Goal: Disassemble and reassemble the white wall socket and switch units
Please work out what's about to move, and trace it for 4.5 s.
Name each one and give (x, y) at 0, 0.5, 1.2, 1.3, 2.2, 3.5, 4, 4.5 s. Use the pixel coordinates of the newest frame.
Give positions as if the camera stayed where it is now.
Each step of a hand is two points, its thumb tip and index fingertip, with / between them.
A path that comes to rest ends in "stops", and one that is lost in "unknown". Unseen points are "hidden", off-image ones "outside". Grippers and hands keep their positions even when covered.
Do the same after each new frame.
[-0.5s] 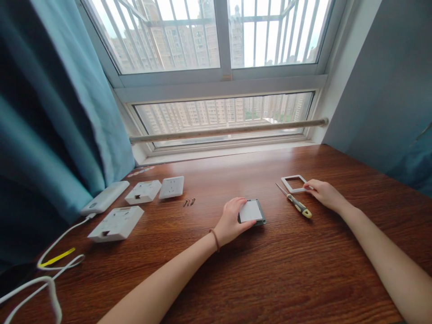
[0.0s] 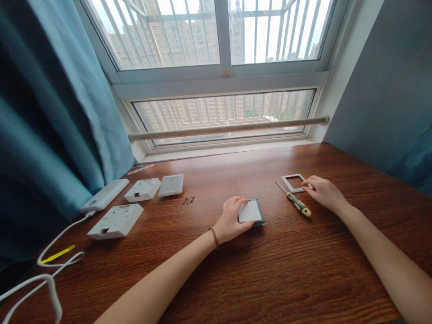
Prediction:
yellow and grey screwdriver: (296, 202) (287, 192) (283, 199) (284, 201) (280, 206) stops
right hand: (304, 188)/(301, 188) (291, 198)/(287, 196) (291, 201)/(281, 198) (289, 203)/(281, 200) (285, 208)/(277, 205) (283, 210)/(276, 207) (282, 209)/(276, 207) (280, 211)/(276, 208)

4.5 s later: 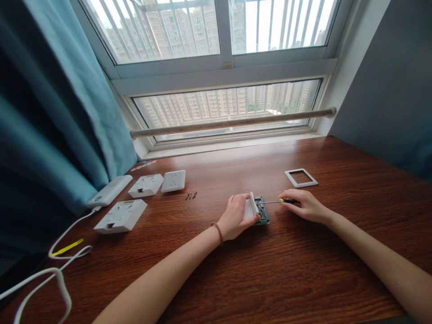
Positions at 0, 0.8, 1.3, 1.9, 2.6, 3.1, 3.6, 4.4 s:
yellow and grey screwdriver: (282, 201) (278, 228) (328, 173) (327, 181) (326, 175) (285, 197) (283, 198) (293, 212)
white rocker cover: (253, 204) (260, 210) (305, 170) (306, 178) stops
left hand: (259, 218)/(254, 198) (263, 226)/(256, 200) (252, 215)/(252, 194) (254, 221)/(251, 199) (254, 223)/(250, 201) (256, 225)/(251, 203) (255, 224)/(251, 202) (256, 223)/(244, 199)
right hand: (283, 206)/(279, 203) (272, 225)/(264, 223) (311, 176)/(310, 172) (312, 184)/(313, 178) (313, 178)/(319, 182) (283, 202)/(277, 193) (281, 203)/(276, 195) (280, 206)/(283, 208)

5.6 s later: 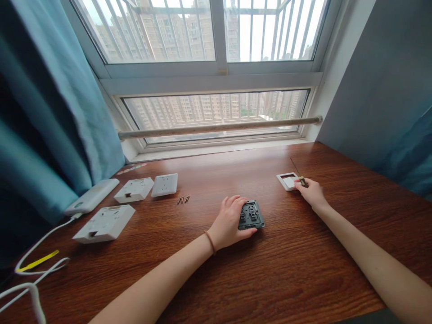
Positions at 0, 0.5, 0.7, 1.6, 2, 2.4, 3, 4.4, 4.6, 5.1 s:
yellow and grey screwdriver: (302, 180) (300, 181) (299, 181) (281, 194) (286, 191) (285, 191) (286, 194) (289, 199) stops
dark grey switch mechanism: (250, 215) (250, 215) (250, 215) (251, 215) (250, 215) (250, 215) (251, 217) (254, 204) stops
left hand: (255, 232)/(250, 203) (256, 233)/(251, 204) (256, 233)/(251, 204) (256, 233)/(252, 204) (255, 233)/(251, 204) (256, 234)/(252, 204) (249, 233)/(251, 201) (237, 224)/(234, 194) (171, 213)/(163, 195) (125, 223)/(90, 227)
right hand: (296, 184)/(296, 182) (295, 184)/(295, 184) (295, 184)/(295, 183) (281, 197)/(281, 192) (286, 195)/(288, 192) (286, 194)/(289, 191) (279, 195)/(278, 195) (266, 211)/(269, 215) (265, 212)/(267, 216) (266, 211)/(267, 213)

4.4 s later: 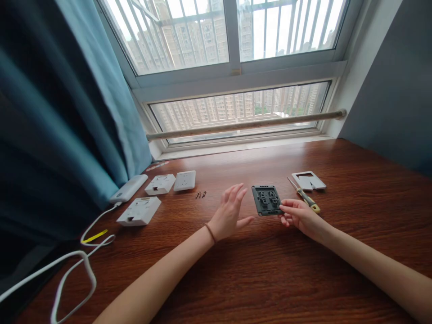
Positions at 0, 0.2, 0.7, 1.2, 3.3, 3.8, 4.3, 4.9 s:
dark grey switch mechanism: (267, 200) (265, 203) (266, 202) (279, 180) (260, 202) (257, 207) (257, 209) (258, 211)
white mounting box: (140, 211) (140, 211) (140, 211) (214, 199) (255, 217) (257, 221) (257, 223) (258, 225)
left hand: (250, 218)/(247, 190) (191, 204)/(184, 188) (153, 211)/(127, 212) (198, 197)/(219, 196) (251, 225)/(237, 191) (252, 227)/(244, 194) (251, 228)/(245, 196) (252, 230)/(246, 197)
right hand: (279, 207)/(281, 211) (278, 209)/(280, 213) (279, 208)/(280, 210) (281, 196)/(278, 198) (272, 206)/(271, 213) (270, 210)/(269, 218) (271, 208)/(273, 221) (271, 211)/(279, 223)

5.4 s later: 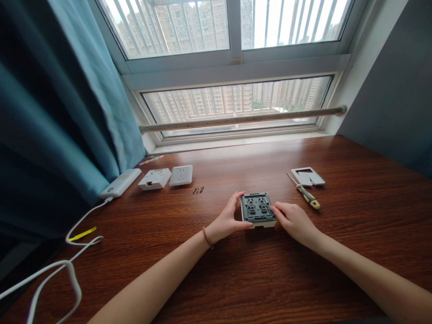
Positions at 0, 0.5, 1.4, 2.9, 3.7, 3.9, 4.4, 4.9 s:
yellow and grey screwdriver: (305, 193) (305, 193) (305, 193) (296, 178) (308, 178) (309, 179) (308, 176) (277, 168)
small dark screw: (194, 191) (194, 191) (194, 191) (194, 191) (192, 191) (190, 186) (234, 197) (248, 198)
left hand: (253, 227)/(248, 193) (253, 231)/(246, 192) (253, 226)/(247, 193) (186, 181)/(187, 180) (192, 189)/(192, 191) (191, 186)/(192, 188) (235, 197)/(234, 192) (247, 200)/(244, 192)
right hand: (272, 207)/(280, 220) (272, 206)/(280, 219) (271, 207)/(281, 221) (299, 181)/(292, 174) (298, 182)/(302, 171) (299, 180)/(302, 171) (301, 171)/(298, 175) (272, 165)/(271, 172)

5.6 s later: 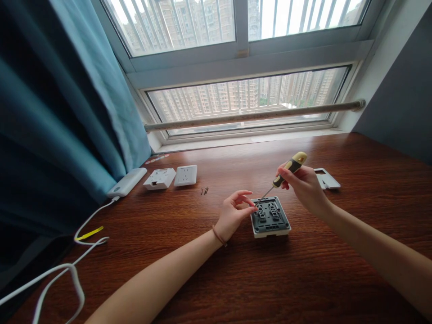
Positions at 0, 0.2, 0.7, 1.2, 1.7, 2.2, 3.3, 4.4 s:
yellow and grey screwdriver: (286, 172) (286, 174) (284, 176) (284, 175) (283, 177) (283, 179) (275, 176) (275, 183)
left hand: (257, 209)/(252, 195) (259, 210)/(254, 196) (259, 211)/(254, 197) (258, 213)/(255, 199) (258, 213)/(256, 203) (260, 213)/(256, 212) stops
right hand: (279, 170)/(280, 178) (277, 175)/(278, 180) (274, 179)/(275, 183) (274, 179)/(275, 184) (273, 182)/(275, 185) (272, 184)/(276, 187) (276, 185)/(277, 156) (269, 192)/(273, 162)

